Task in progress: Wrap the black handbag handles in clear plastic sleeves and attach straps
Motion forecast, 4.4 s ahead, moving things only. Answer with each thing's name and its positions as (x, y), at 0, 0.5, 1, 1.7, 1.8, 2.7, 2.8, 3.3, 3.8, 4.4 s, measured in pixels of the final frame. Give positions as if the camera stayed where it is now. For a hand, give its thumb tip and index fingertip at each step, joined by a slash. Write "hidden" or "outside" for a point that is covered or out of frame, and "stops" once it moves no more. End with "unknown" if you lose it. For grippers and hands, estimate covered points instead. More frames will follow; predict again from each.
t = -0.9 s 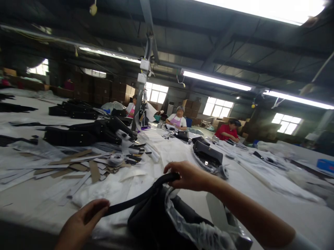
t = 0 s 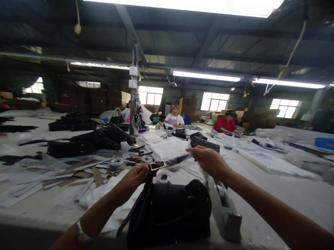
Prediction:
black handbag with strap: (170, 212) (174, 209) (178, 213) (175, 220) (175, 221) (169, 216) (168, 216) (170, 215) (171, 217) (169, 211)
left hand: (152, 165)/(160, 169) (173, 183)/(176, 186) (170, 181)/(173, 189) (175, 179)/(170, 192) (174, 178)/(167, 192) (169, 159)/(177, 166) (176, 162)/(180, 172) (178, 170)/(174, 159) (176, 166)/(178, 162) (170, 173)/(174, 170)
right hand: (197, 157)/(185, 149) (194, 153)/(188, 146) (185, 161)/(177, 169) (192, 164)/(180, 164) (192, 166)/(179, 166) (162, 191)/(155, 189) (165, 189)/(157, 186) (164, 192)/(157, 194) (170, 186)/(161, 198) (166, 199)/(161, 192)

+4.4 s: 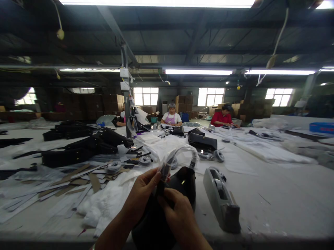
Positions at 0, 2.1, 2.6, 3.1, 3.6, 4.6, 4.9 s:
black handbag with strap: (163, 210) (170, 201) (167, 204) (165, 204) (171, 204) (172, 195) (173, 196)
right hand: (161, 198)/(155, 192) (169, 176)/(165, 181) (170, 178)/(165, 182) (172, 180)/(168, 186) (173, 181)/(168, 186) unknown

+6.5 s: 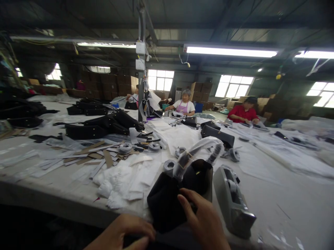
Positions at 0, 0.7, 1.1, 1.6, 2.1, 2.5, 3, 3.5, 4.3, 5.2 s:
black handbag with strap: (176, 194) (180, 205) (183, 205) (183, 203) (184, 200) (182, 198) (180, 196) stops
left hand: (149, 225)/(155, 223) (170, 199)/(170, 189) (174, 195)/(173, 191) (177, 197)/(176, 197) (175, 193)/(175, 192) (174, 192)/(177, 193) (175, 189)/(178, 190) (173, 187)/(176, 189) (175, 191)/(179, 190) (174, 192)/(178, 189)

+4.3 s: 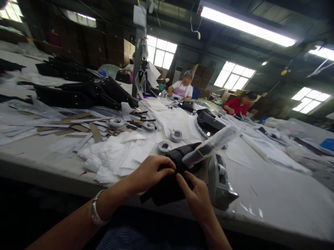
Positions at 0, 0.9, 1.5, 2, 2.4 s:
left hand: (173, 172)/(176, 171) (171, 173)/(175, 171) (171, 174)/(171, 173) (171, 179)/(170, 177) (172, 181)/(174, 180)
right hand: (178, 175)/(175, 176) (178, 178)/(176, 176) (176, 175)/(175, 173) (176, 181)/(175, 183) (178, 181)/(174, 181)

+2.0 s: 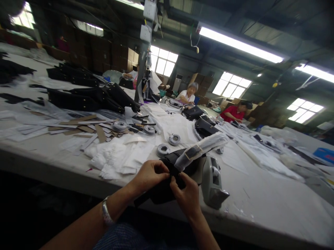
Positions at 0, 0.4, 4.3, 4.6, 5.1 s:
small clear plastic sleeve: hidden hidden (141, 139) (142, 148) (147, 141)
left hand: (169, 176)/(169, 174) (170, 177)/(172, 177) (143, 133)/(141, 131) (150, 148)/(148, 145) (147, 142)/(148, 138)

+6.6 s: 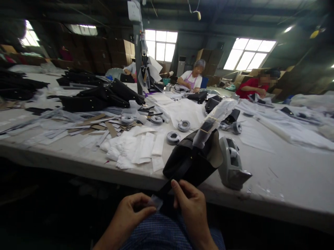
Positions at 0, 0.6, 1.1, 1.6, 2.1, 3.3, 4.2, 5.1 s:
small clear plastic sleeve: (155, 203) (157, 203) (173, 187) (175, 179) (179, 168) (180, 168) (182, 171) (181, 174)
piece of clear tape: hidden hidden hidden hidden hidden hidden (245, 175) (184, 175)
left hand: (156, 208)/(155, 207) (159, 203)/(159, 201) (181, 168)/(183, 171) (179, 167)/(178, 168) (176, 175)/(180, 171) (183, 174)/(178, 171) (184, 176)/(178, 172) (181, 177)/(179, 176)
right hand: (173, 182)/(177, 199) (171, 182)/(177, 199) (189, 177)/(184, 177) (181, 166)/(179, 175) (183, 160)/(182, 176) (251, 164)/(246, 161) (250, 177)/(245, 178) (183, 170)/(184, 182)

